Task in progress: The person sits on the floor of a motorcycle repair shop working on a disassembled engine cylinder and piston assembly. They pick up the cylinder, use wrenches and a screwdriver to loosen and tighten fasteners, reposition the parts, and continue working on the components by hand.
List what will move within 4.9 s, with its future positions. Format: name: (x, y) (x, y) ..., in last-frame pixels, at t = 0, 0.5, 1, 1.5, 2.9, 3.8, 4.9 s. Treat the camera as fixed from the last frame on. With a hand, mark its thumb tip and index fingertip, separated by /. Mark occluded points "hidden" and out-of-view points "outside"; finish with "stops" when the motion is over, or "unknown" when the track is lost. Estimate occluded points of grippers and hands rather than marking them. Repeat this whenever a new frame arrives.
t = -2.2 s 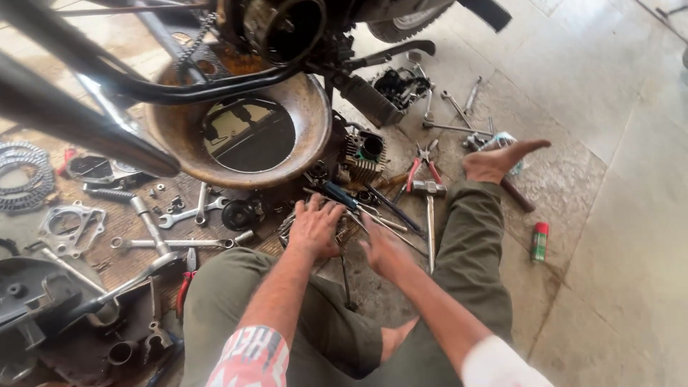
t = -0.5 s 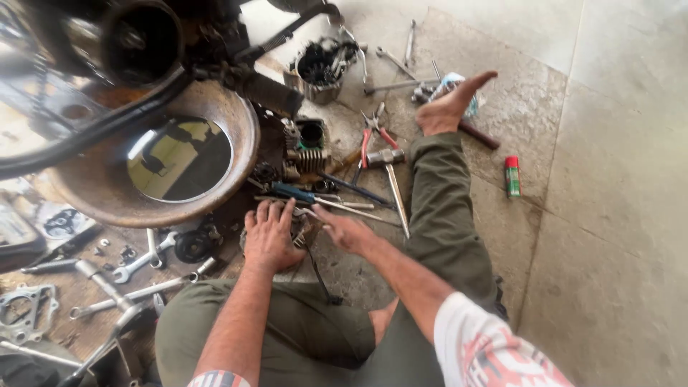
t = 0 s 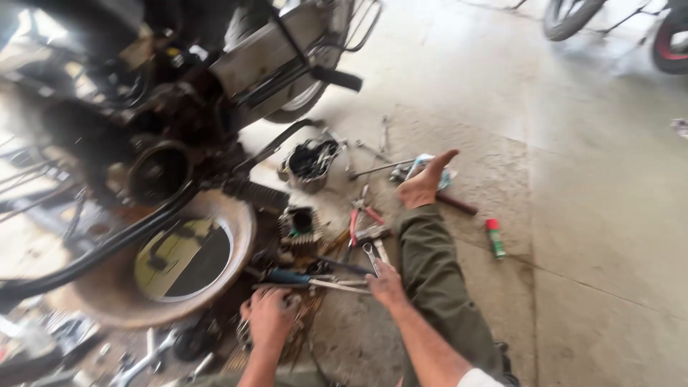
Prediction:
finned cylinder head with wire: (269, 322) (266, 329) (278, 324) (278, 324) (278, 328) (283, 325) (284, 319)
long ring spanner: (373, 261) (377, 272) (385, 269) stops
left hand: (299, 300)/(289, 290) (293, 304)/(281, 298) (311, 331)/(266, 284) (303, 323)/(262, 287) (263, 290)/(257, 295) stops
right hand: (370, 273)/(378, 256) (393, 248)/(390, 229) (282, 297)/(296, 300) (283, 295)/(290, 295) (296, 299)/(276, 298) (294, 296)/(291, 287) (342, 286)/(341, 282)

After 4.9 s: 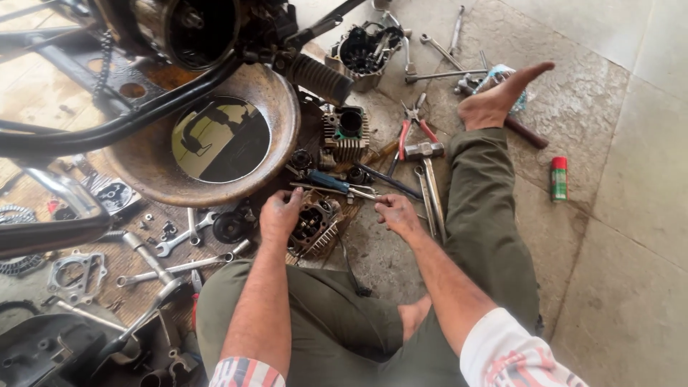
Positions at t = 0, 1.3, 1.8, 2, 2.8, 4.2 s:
finned cylinder head with wire: (314, 225) (327, 214) (324, 213) (312, 213) (318, 218) (317, 219)
left hand: (300, 190)/(293, 198) (333, 246)/(315, 177) (340, 237)/(298, 184) (331, 228)/(280, 189) (309, 221)/(278, 220) (316, 212)/(286, 198)
right hand: (377, 204)/(376, 200) (399, 216)/(395, 212) (398, 214)/(395, 210) (407, 202)/(406, 197) (407, 205)/(405, 200) (392, 208)/(389, 203)

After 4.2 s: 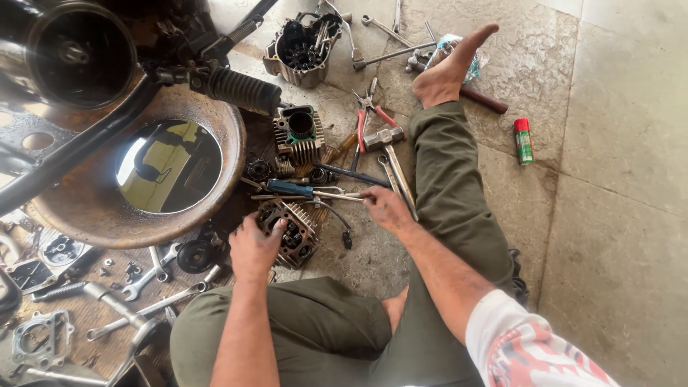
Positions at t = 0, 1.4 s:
finned cylinder head with wire: (288, 232) (263, 240)
left hand: (287, 224)/(255, 215) (212, 185)/(180, 170)
right hand: (366, 204)/(363, 199) outside

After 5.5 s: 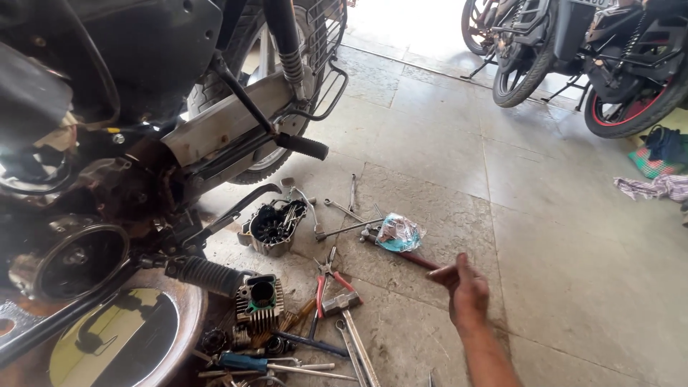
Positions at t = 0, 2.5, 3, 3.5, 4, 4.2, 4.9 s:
long ring spanner: (353, 355) (353, 355) (353, 355) (353, 355) (353, 355) (353, 355) (372, 352)
right hand: (460, 257)/(442, 273) (412, 264)/(401, 292) (408, 265)/(399, 293) (394, 296)/(401, 309) (378, 323)/(385, 323) (369, 340)/(377, 332) (374, 334)/(379, 310)

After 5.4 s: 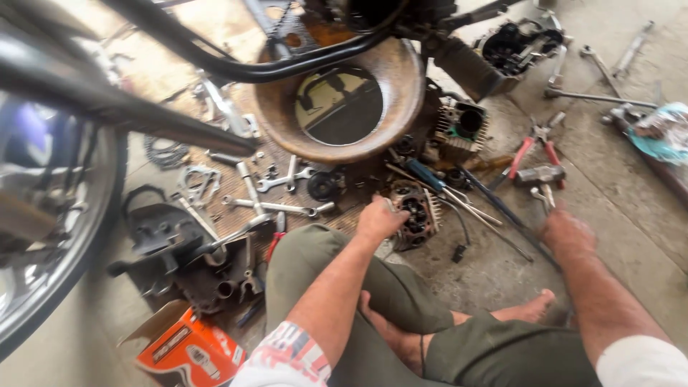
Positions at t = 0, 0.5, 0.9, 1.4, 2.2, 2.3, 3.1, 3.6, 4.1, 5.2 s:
long ring spanner: (553, 231) (549, 237) (548, 238) (529, 227) (522, 225) (518, 219) (537, 224) stops
left hand: (407, 213)/(382, 206) (415, 209)/(385, 201) (355, 193)/(342, 195) (318, 183)/(299, 172) (297, 184)/(287, 180) (299, 184)/(286, 178) (373, 171)/(381, 145) (379, 161)/(383, 152) (379, 163)/(375, 158) (429, 206)/(437, 193)
right hand: (548, 224)/(557, 217) (543, 229)/(559, 229) (541, 224)/(559, 223) (536, 199)/(541, 191) (523, 219)/(527, 198) (520, 214)/(524, 193) (445, 206)/(457, 208) (456, 215)/(461, 214) (469, 221)/(472, 220) (492, 240)/(488, 228)

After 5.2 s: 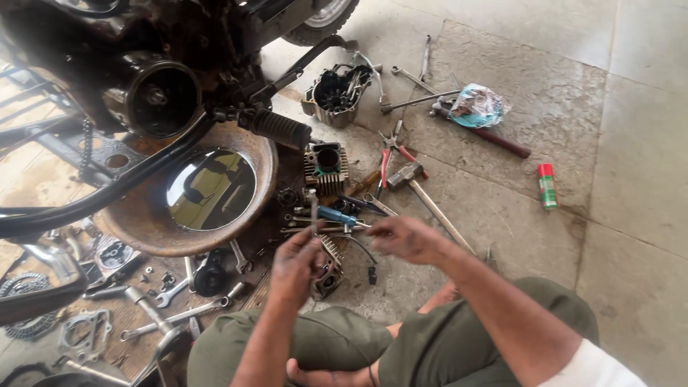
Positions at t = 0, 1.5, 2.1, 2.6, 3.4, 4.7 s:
finned cylinder head with wire: (325, 267) (315, 265) (318, 259) stops
small offset ring spanner: (314, 220) (388, 242) (381, 273) (373, 269) (367, 270) (383, 266)
left hand: (317, 241)/(321, 227) (330, 278)/(297, 232) (333, 286)/(300, 233) (335, 283)/(298, 235) (341, 276)/(298, 227) (338, 272)/(299, 227)
right hand: (376, 245)/(372, 236) (373, 226)/(364, 223) (360, 262)/(352, 264) (350, 259)/(352, 263) (351, 262)/(345, 251) (364, 255)/(359, 241)

